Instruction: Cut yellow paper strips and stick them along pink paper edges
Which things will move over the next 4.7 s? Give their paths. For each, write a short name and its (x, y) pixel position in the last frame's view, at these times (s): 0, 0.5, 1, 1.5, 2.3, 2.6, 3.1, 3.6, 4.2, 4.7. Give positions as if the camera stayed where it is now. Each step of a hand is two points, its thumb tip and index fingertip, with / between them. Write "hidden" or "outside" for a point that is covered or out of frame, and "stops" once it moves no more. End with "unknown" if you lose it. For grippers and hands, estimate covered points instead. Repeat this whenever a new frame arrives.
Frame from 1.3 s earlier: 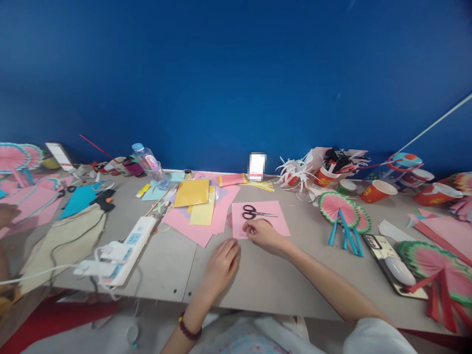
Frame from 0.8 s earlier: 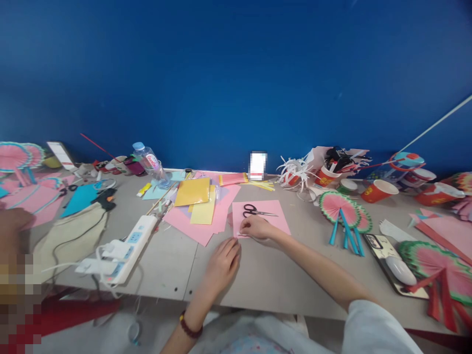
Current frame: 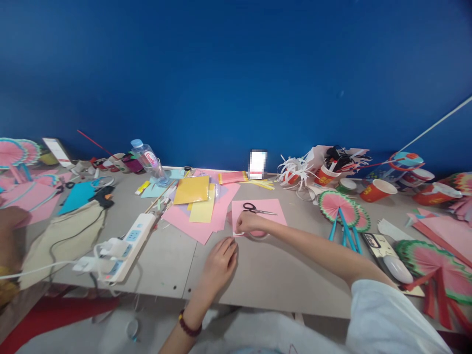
left hand: (232, 254)/(239, 246) (232, 254)/(240, 245) (233, 253)/(240, 245) (233, 253)/(240, 245) (232, 253)/(237, 243) (232, 252)/(235, 240) (234, 249)/(235, 235) (234, 247)/(236, 240) stops

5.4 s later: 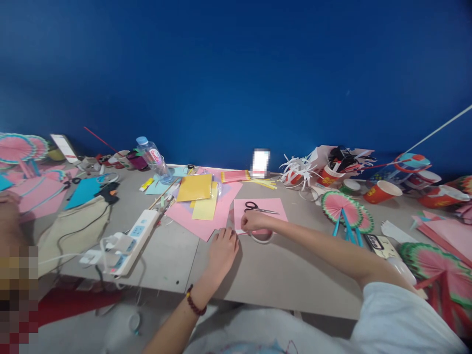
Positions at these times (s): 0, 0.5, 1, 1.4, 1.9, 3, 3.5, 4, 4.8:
left hand: (233, 240)/(236, 238) (239, 247)/(242, 239) (242, 252)/(246, 240) (242, 252)/(246, 240) (240, 250)/(244, 241) (237, 250)/(244, 236) (230, 244)/(238, 234) (236, 250)/(245, 236) (236, 251)/(244, 234)

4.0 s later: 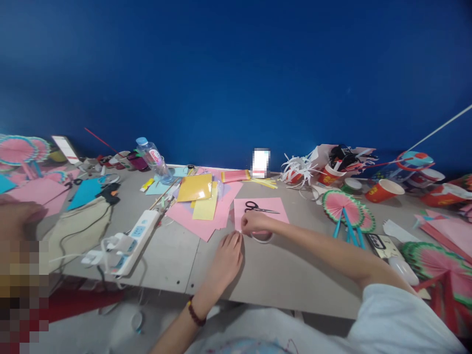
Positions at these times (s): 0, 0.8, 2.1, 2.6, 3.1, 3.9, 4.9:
roll of white double-sided tape: (261, 233) (263, 227) (268, 225) stops
left hand: (237, 250)/(245, 237) (237, 251)/(245, 235) (240, 251)/(245, 237) (242, 250)/(245, 232) (242, 249)/(244, 233) (244, 250)/(245, 232) (249, 250)/(248, 232)
right hand: (247, 232)/(246, 234) (254, 236)/(251, 228) (253, 228)/(254, 230) stops

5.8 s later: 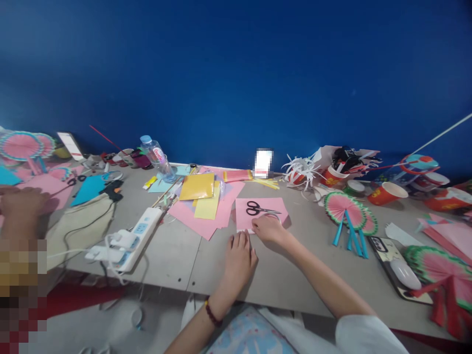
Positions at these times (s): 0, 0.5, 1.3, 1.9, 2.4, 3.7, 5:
left hand: (250, 249)/(249, 232) (251, 248)/(249, 231) (253, 248)/(252, 231) (253, 248)/(252, 230) (255, 249)/(254, 232) (255, 248)/(254, 231) (264, 246)/(263, 232)
right hand: (255, 226)/(255, 229) (255, 229)/(256, 227) (260, 228)/(259, 229) (258, 227)/(258, 229) (259, 228)/(260, 228) (266, 228)/(264, 228) (267, 231)/(265, 228)

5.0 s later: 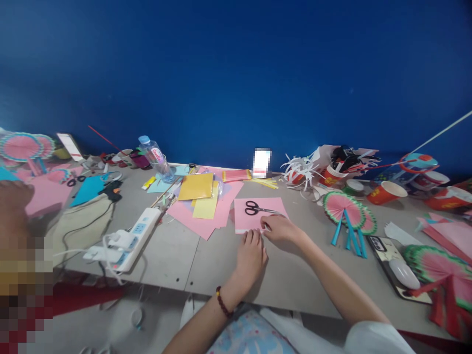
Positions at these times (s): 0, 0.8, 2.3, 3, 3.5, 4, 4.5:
roll of white double-sided tape: (278, 222) (283, 220) (284, 223) (289, 219) (289, 218) (291, 221) (289, 224)
right hand: (266, 230)/(264, 227) (270, 228)/(267, 228) (275, 229)/(272, 229) (275, 227)/(274, 226) (274, 229)/(274, 226) (278, 229)/(277, 227) (277, 229)/(275, 230)

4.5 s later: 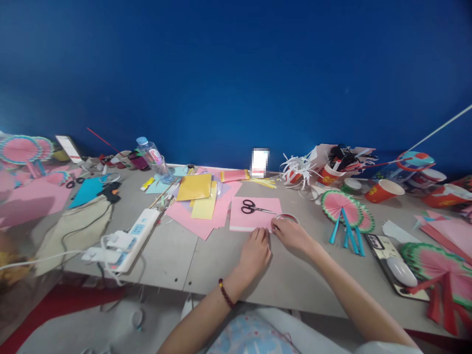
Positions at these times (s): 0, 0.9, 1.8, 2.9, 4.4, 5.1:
roll of white double-sided tape: (287, 223) (296, 224) (300, 227) (299, 227) hidden (312, 231)
left hand: (266, 246)/(269, 232) (267, 246)/(269, 231) (271, 246)/(272, 229) (277, 247)/(277, 232) (279, 247)/(279, 231) (281, 247)/(281, 229)
right hand: (275, 229)/(273, 230) (275, 230)/(277, 227) (281, 227)/(280, 231) (291, 232)/(287, 231) unknown

